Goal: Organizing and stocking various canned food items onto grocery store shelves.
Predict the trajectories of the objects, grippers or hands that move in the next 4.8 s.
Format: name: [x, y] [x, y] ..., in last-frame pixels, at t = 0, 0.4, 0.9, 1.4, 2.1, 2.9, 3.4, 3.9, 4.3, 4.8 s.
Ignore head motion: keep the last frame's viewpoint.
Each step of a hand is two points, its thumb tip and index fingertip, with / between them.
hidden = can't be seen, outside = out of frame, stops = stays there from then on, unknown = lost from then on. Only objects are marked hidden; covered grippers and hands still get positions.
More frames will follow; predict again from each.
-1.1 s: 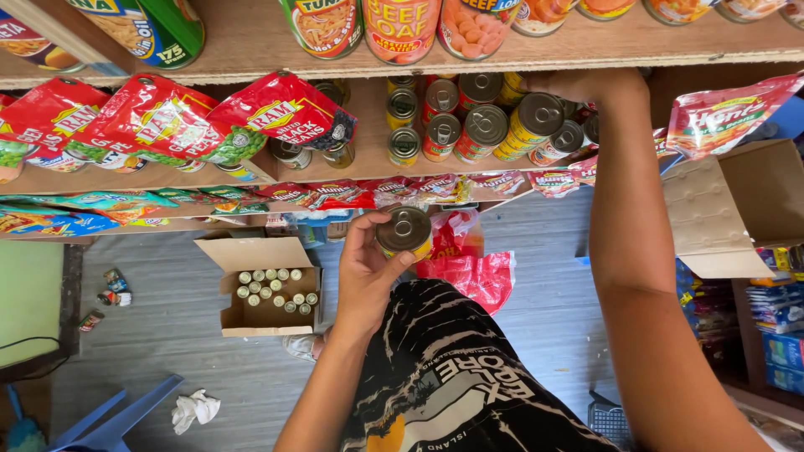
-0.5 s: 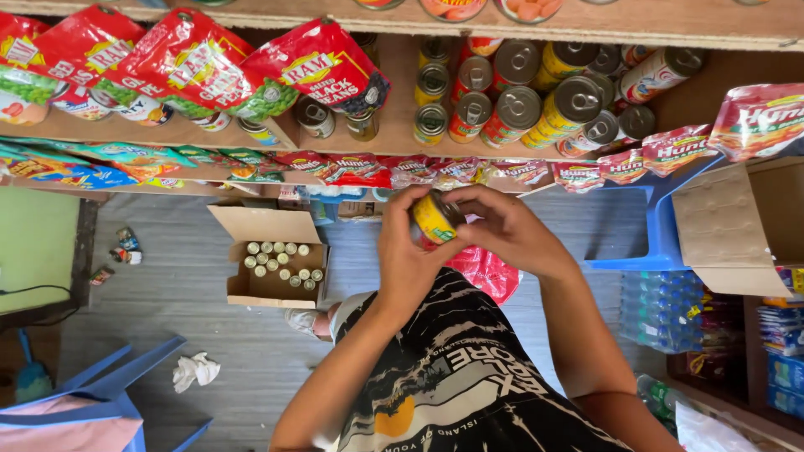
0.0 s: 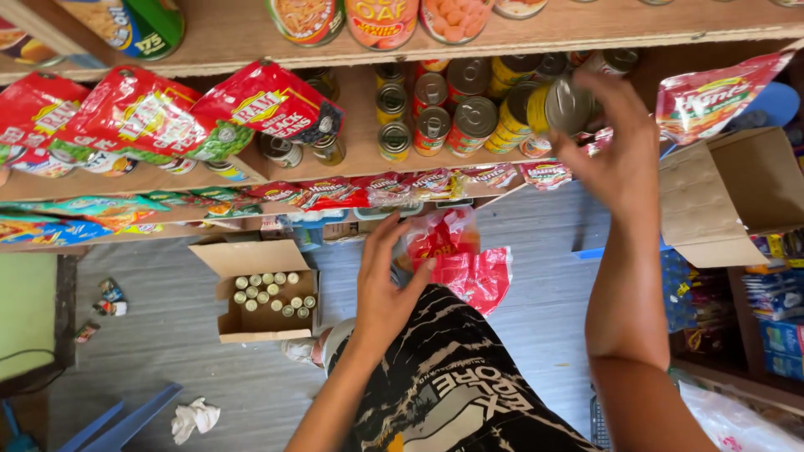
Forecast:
short yellow-label can: [559, 108] [542, 84] [531, 85] [483, 89] hidden hidden hidden hidden hidden hidden
yellow and orange can: hidden hidden hidden hidden hidden hidden [284, 282] [281, 282] [262, 280] [272, 293]
yellow and orange can: hidden hidden hidden hidden hidden hidden [307, 271] [286, 270] [279, 265] [286, 276]
left hand: [433, 261]/[407, 222] [408, 263]/[390, 234] [393, 266]/[376, 237] [347, 275]/[325, 249] [238, 316]/[235, 311] [285, 282]/[281, 269] [280, 290]/[280, 277] [276, 279]/[278, 272] [258, 269]/[264, 266] [277, 279]/[278, 273]
right hand: [556, 136]/[577, 77] [543, 107]/[556, 58] [547, 112]/[550, 59] [535, 109]/[535, 61] [263, 289]/[258, 282] [301, 287]/[292, 271] [308, 280]/[301, 265] [282, 262]/[281, 261] [272, 258]/[272, 262] [276, 274]/[281, 272]

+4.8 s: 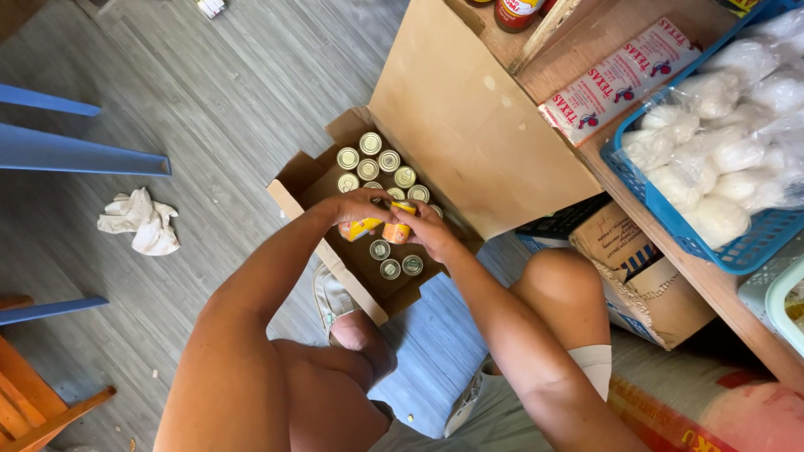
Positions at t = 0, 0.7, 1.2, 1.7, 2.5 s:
yellow and orange can: [362, 226] [358, 216] [430, 389] hidden hidden
yellow and orange can: [400, 222] [409, 204] [606, 360] hidden hidden
left hand: [395, 222]/[394, 207] [395, 196]/[394, 186] [417, 366]/[424, 282] unknown
right hand: [397, 210]/[395, 205] [421, 189]/[415, 188] [706, 317]/[583, 274] unknown

